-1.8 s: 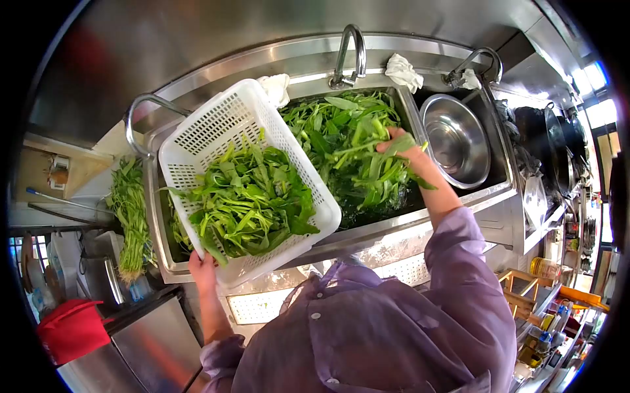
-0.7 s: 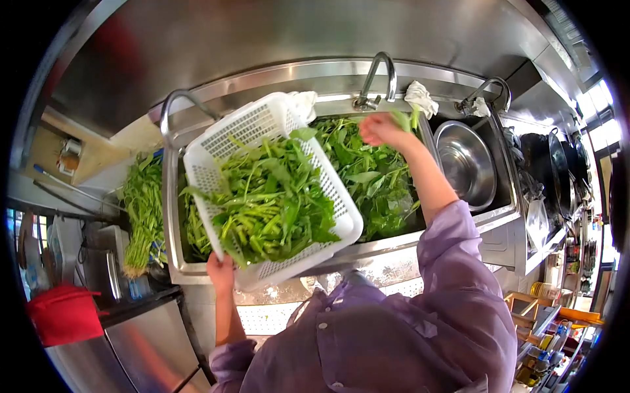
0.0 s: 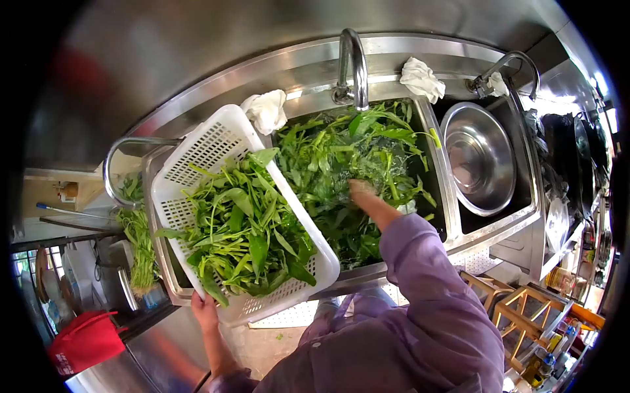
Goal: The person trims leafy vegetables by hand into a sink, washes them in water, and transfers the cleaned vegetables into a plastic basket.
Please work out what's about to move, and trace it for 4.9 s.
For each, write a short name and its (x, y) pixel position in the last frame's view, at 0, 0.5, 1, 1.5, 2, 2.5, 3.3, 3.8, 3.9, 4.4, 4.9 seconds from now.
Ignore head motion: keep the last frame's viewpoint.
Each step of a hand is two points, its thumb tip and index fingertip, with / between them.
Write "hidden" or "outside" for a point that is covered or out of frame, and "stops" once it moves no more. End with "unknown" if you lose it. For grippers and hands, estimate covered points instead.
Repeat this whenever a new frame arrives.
white plastic basket: (241, 214) (245, 212) (249, 227) (250, 220) (247, 225) (244, 250) (268, 259) (187, 282) (178, 280) (167, 280) (168, 279)
handful of leafy greens: (359, 162) (373, 177) (213, 167) (171, 288) stops
left hand: (208, 291)/(208, 285) (209, 290)/(208, 284) (210, 290)/(209, 288) (220, 303)/(218, 295) (233, 315)/(222, 300) (223, 327)/(211, 305) (222, 323)/(217, 314) (198, 344)/(198, 344) (187, 339)/(188, 339) (176, 337)/(176, 336) (318, 256)/(294, 231)
right hand: (348, 197)/(347, 181) (385, 173)/(381, 156) (180, 242)/(202, 190) (411, 142)/(413, 128) (377, 201)/(380, 180) (324, 275)/(327, 262) (327, 288)/(327, 272) (200, 262)/(203, 251) (191, 267)/(195, 255) (186, 270)/(195, 255) (380, 162)/(396, 137)

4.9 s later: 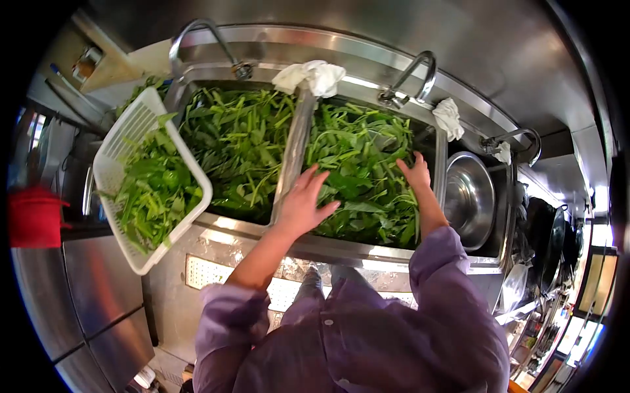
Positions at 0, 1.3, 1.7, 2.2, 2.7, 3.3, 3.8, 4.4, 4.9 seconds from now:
large bunch of leafy greens: (359, 177) (361, 194) (375, 180) (375, 175) (383, 183) (381, 184) (363, 185) (398, 159) (400, 173)
steel wool scrubber: hidden hidden hidden (401, 148) (416, 137) (464, 116) (464, 121) stops
left hand: (332, 201)/(321, 170) (353, 187)/(332, 180) (351, 178)/(343, 175) (351, 186)/(345, 176) (352, 189)/(348, 181) (356, 192)/(342, 186) (344, 207)/(328, 189) (381, 168)/(373, 156) (384, 170)/(368, 151)
right hand: (396, 161)/(414, 149) (368, 208)/(373, 203) (388, 192)/(391, 190) (387, 146)/(389, 142) (437, 133)/(443, 123) (455, 133)/(459, 120) (375, 204)/(377, 188) (404, 164)/(400, 145) (400, 161)/(393, 134)

